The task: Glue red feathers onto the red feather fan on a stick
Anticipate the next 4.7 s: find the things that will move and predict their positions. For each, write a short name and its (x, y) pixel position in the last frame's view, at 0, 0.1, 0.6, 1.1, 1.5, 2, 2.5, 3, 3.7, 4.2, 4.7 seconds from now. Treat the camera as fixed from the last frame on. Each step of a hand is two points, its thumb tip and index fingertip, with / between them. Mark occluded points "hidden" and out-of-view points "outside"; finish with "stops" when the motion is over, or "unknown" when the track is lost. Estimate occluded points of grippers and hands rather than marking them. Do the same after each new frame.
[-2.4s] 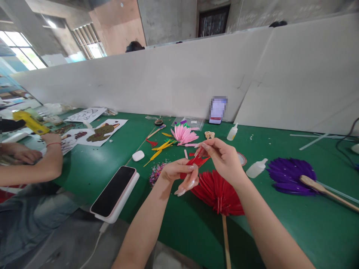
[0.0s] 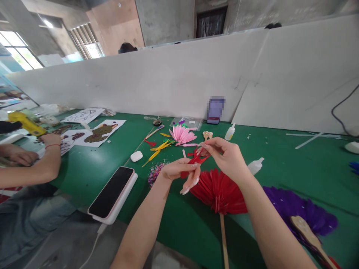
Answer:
red feather: (193, 161) (193, 161) (194, 159) (195, 156) (198, 152) (199, 150) (199, 151) (195, 150) (192, 160) stops
left hand: (198, 166)/(195, 180) (198, 164)/(196, 179) (201, 161)/(199, 176) (202, 159)/(205, 172) (198, 150)/(200, 158) (197, 152)/(200, 156) (198, 155)/(203, 158) (195, 149)/(198, 158) (196, 156)/(190, 169) stops
right hand: (203, 146)/(202, 147) (204, 145)/(202, 147) (206, 141)/(204, 145) (205, 143)/(205, 143) (208, 141)/(204, 141) (203, 146)/(202, 139) (209, 142)/(204, 139) (202, 145)/(202, 134) (201, 149)/(199, 139) stops

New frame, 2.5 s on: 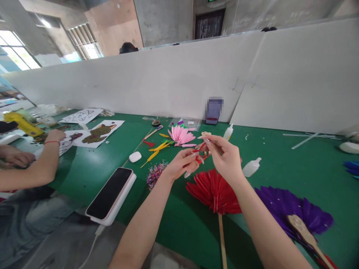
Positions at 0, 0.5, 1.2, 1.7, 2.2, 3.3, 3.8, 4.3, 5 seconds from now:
red feather: (197, 152) (193, 151) (190, 161) (190, 160) (191, 160) (193, 160) (194, 161) (194, 161) (198, 165)
left hand: (196, 155)/(201, 158) (194, 150)/(196, 158) (194, 156)/(188, 170) (195, 157)/(187, 170) (195, 155)/(188, 170) (197, 157)/(189, 171) (196, 158)/(190, 171) (196, 159)/(190, 172) (200, 164)/(195, 177)
right hand: (206, 142)/(202, 140) (200, 146)/(200, 134) (199, 149)/(197, 140) (200, 148)/(198, 141) (203, 145)/(199, 142) (206, 144)/(201, 143) (207, 142)/(205, 144) (209, 141)/(208, 144) (214, 140)/(213, 144)

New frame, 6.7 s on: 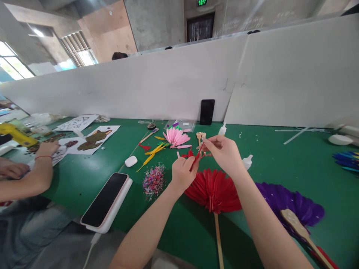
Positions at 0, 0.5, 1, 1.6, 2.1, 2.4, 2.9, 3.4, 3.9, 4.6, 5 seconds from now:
purple feather fan: (288, 209) (288, 209) (288, 209) (288, 209) (288, 209) (288, 209) (288, 209) (288, 209) (286, 204) (285, 161) (289, 163)
right hand: (203, 139)/(205, 145) (205, 138)/(207, 144) (204, 138)/(207, 143) (202, 138)/(203, 144) (203, 139)/(205, 146) (218, 132)/(219, 141) (146, 175)/(147, 179) (161, 205)/(151, 193) (301, 251)/(296, 223) (277, 174)/(282, 166) (283, 173)/(279, 168)

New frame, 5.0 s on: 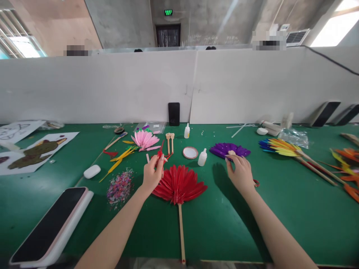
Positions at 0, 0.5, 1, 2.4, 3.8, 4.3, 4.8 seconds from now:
red feather: (160, 152) (178, 178) (178, 174) (189, 176) (189, 177) (193, 181) (193, 183)
left hand: (164, 158)/(167, 163) (184, 182)/(180, 184) (185, 170)/(183, 173) (195, 179)/(185, 175) (195, 168)/(192, 168) (203, 173)/(199, 173) (205, 175)/(200, 176)
right hand: (228, 161)/(226, 157) (191, 178)/(188, 178) (191, 186)/(189, 188) (189, 217)/(188, 197) (190, 208)/(194, 186) (190, 207)/(192, 189) (180, 214)/(185, 191)

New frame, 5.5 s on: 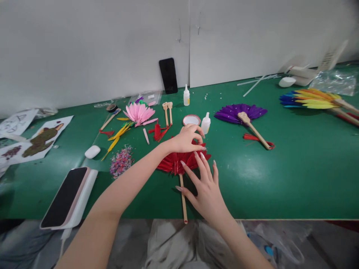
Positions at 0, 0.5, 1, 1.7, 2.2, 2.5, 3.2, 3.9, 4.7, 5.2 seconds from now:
red feather: (157, 132) (157, 132) (157, 132) (157, 132) (156, 130) (160, 127) (169, 141) (167, 137) (171, 137) (174, 138)
left hand: (205, 150)/(199, 149) (204, 151)/(197, 149) (193, 130)/(193, 130) (148, 127)/(147, 126) (161, 135)/(156, 127) (154, 128)/(152, 125) (176, 134)/(177, 143) (179, 141)/(174, 153) (179, 142)/(174, 156) (181, 146)/(174, 160)
right hand: (181, 185)/(183, 164) (181, 185)/(182, 165) (181, 185)/(182, 165) (182, 184)/(182, 163) (190, 145)/(189, 128) (195, 137)/(194, 131) (190, 139)/(186, 138) (179, 163)/(176, 166) (178, 164)/(176, 164) (178, 165)/(179, 171)

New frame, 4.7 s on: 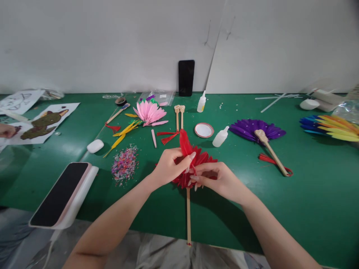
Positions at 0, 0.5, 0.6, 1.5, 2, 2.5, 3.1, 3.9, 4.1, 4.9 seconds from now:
red feather: (186, 146) (189, 149) (190, 149) (193, 150) (191, 148) (193, 151) (192, 151) (194, 153) stops
left hand: (195, 154)/(186, 168) (197, 159)/(185, 173) (197, 160)/(186, 173) (200, 163)/(193, 176) (200, 163)/(189, 176) (200, 166)/(192, 178) (201, 165)/(193, 178) (202, 169)/(194, 184) stops
right hand: (191, 180)/(188, 178) (192, 180)/(190, 186) (191, 181)/(189, 186) (192, 182)/(188, 188) (194, 185)/(186, 185) (194, 185)/(189, 191) (197, 187)/(190, 189) (199, 189)/(192, 194) (197, 189)/(192, 195) (195, 192)/(192, 195)

